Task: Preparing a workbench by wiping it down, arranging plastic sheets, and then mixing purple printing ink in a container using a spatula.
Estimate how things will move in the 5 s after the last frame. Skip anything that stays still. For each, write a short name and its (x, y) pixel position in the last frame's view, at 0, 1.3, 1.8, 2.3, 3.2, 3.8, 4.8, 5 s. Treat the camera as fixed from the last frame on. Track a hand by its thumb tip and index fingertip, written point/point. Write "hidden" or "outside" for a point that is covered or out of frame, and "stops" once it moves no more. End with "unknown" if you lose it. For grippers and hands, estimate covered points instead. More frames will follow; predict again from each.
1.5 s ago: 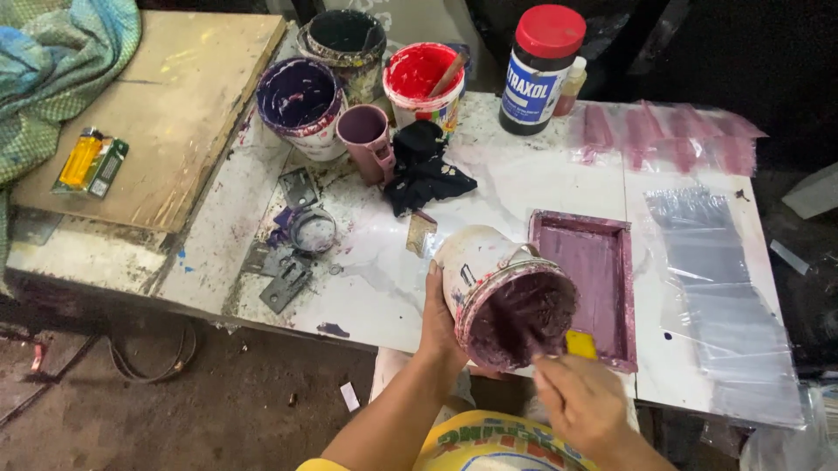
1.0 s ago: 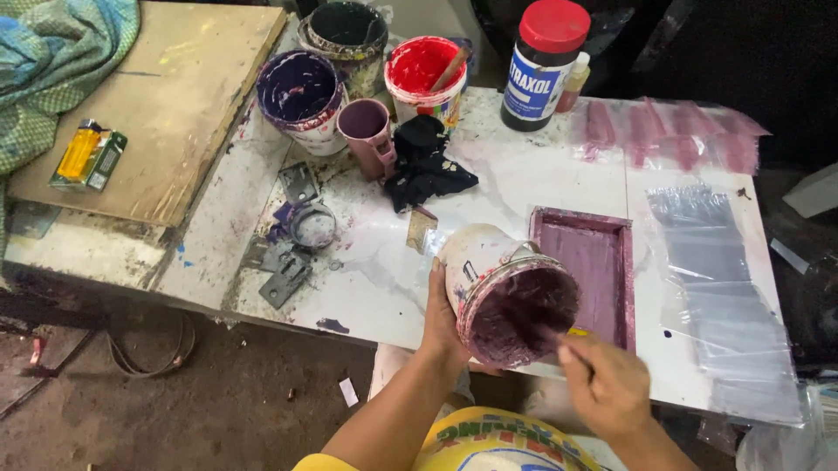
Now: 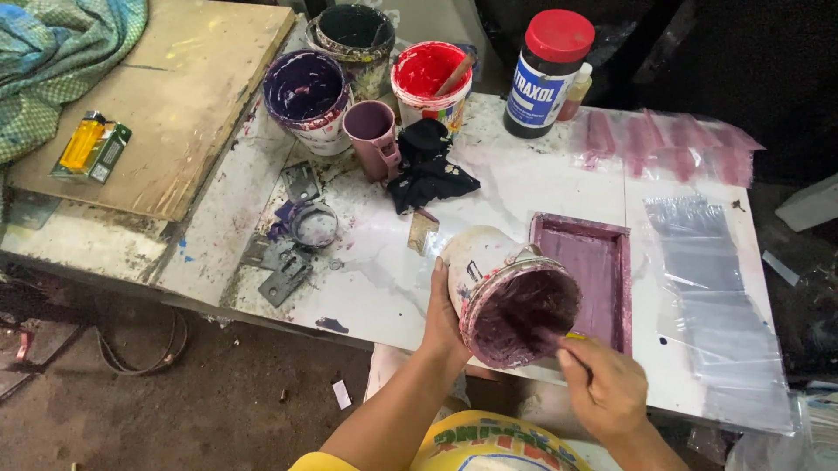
ink-coated mixing stick: (550, 338) (543, 354) (577, 343) (547, 351) (566, 338) (553, 345) (576, 339) (570, 343)
right hand: (567, 357)/(564, 346) (559, 376)/(555, 362) (595, 363)/(588, 349) (576, 384)/(571, 367) (559, 366)/(564, 345) (563, 366)/(560, 350) (589, 369)/(589, 354) (571, 369)/(572, 355)

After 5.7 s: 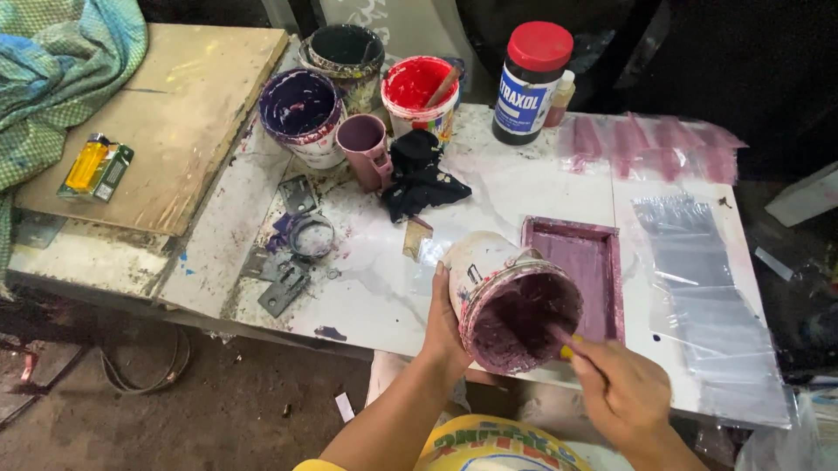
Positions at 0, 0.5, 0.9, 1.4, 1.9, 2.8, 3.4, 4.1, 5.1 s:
ink-coated mixing stick: (567, 340) (537, 346) (550, 346) (543, 355) (538, 353) (578, 336) (572, 338) (540, 354) (551, 350)
right hand: (579, 357)/(575, 346) (559, 365)/(548, 354) (561, 364)/(556, 354) (554, 367)/(550, 355) (550, 369)/(545, 355) (587, 364)/(586, 351) (580, 363)/(577, 350) (554, 370)/(548, 358) (572, 367)/(564, 355)

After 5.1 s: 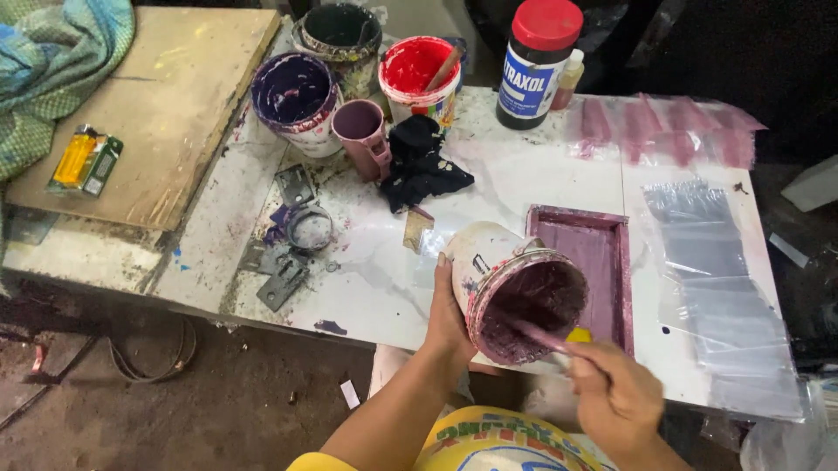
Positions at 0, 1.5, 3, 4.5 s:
ink-coated mixing stick: (557, 344) (551, 348) (575, 344) (580, 343)
left hand: (443, 254)/(487, 251) (439, 255)/(484, 245) (441, 263)/(496, 267) (442, 259)/(493, 265)

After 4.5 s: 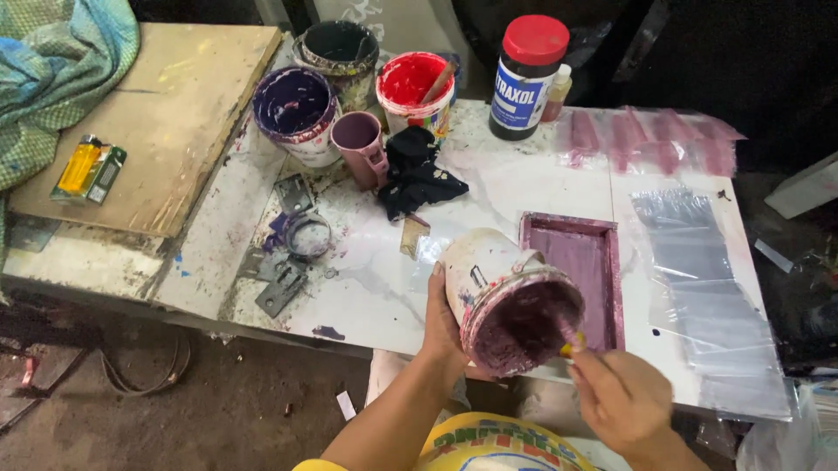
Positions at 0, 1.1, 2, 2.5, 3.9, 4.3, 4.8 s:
ink-coated mixing stick: (574, 340) (539, 360) (567, 340) (569, 340) (551, 353) (552, 342) (556, 345)
right hand: (577, 368)/(575, 354) (556, 378)/(551, 363) (599, 361)/(588, 349) (591, 361)/(580, 351) (570, 371)/(561, 358) (559, 362)/(557, 351) (578, 368)/(575, 355)

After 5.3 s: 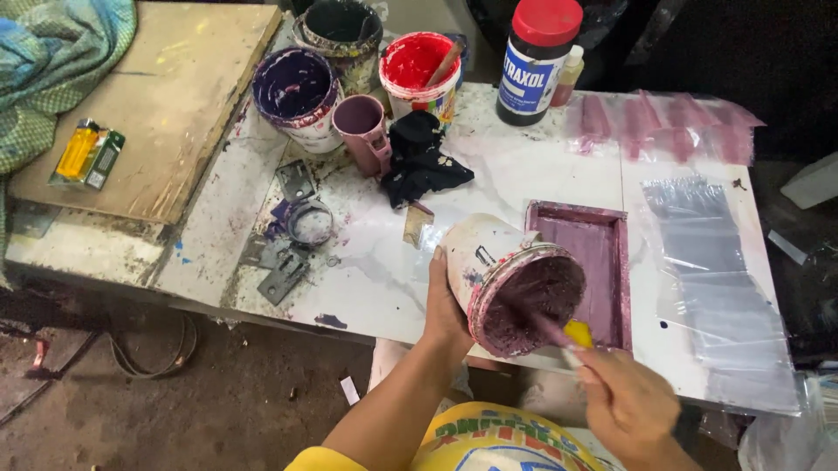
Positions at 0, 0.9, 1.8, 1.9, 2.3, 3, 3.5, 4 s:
white tub of mauve ink: (513, 284) (513, 286) (515, 288) (518, 289) (516, 286) (512, 283) (505, 279) (494, 269)
ink-coated mixing stick: (563, 340) (563, 344) (559, 340) (540, 345) (582, 326) (585, 334) (567, 342) (585, 324)
left hand: (439, 245)/(485, 243) (439, 250)/(486, 248) (442, 248)/(488, 247) (445, 249)/(492, 250) (445, 247)/(486, 249) (439, 247)/(485, 245) (432, 247)/(477, 239) (419, 244)/(457, 229)
right hand: (582, 364)/(578, 350) (588, 378)/(577, 361) (584, 366)/(572, 350) (557, 363)/(548, 349) (589, 359)/(584, 344) (599, 356)/(593, 344) (590, 373)/(579, 358) (636, 353)/(621, 343)

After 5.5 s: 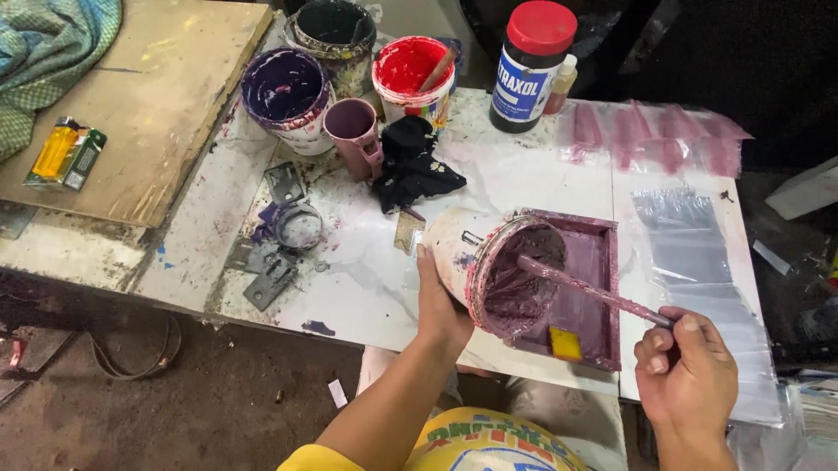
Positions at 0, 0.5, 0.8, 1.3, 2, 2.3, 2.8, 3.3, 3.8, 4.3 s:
white tub of mauve ink: (495, 270) (470, 263) (468, 263) (470, 266) stops
ink-coated mixing stick: (596, 292) (652, 276) (634, 281) (620, 284) (613, 287) (613, 288) (619, 286) (617, 286) (620, 288) (639, 283)
left hand: (419, 244)/(463, 236) (396, 246)/(439, 227) (394, 247)/(434, 228) (397, 248)/(438, 230) (401, 248)/(438, 232) stops
right hand: (682, 316)/(667, 317) (723, 317)/(722, 316) (703, 312)/(691, 310) (669, 312)/(659, 305) (641, 316)/(635, 309) (640, 316)/(633, 309) (654, 312)/(645, 305) (656, 313)/(648, 306) (659, 314)/(652, 307) (704, 321)/(692, 315)

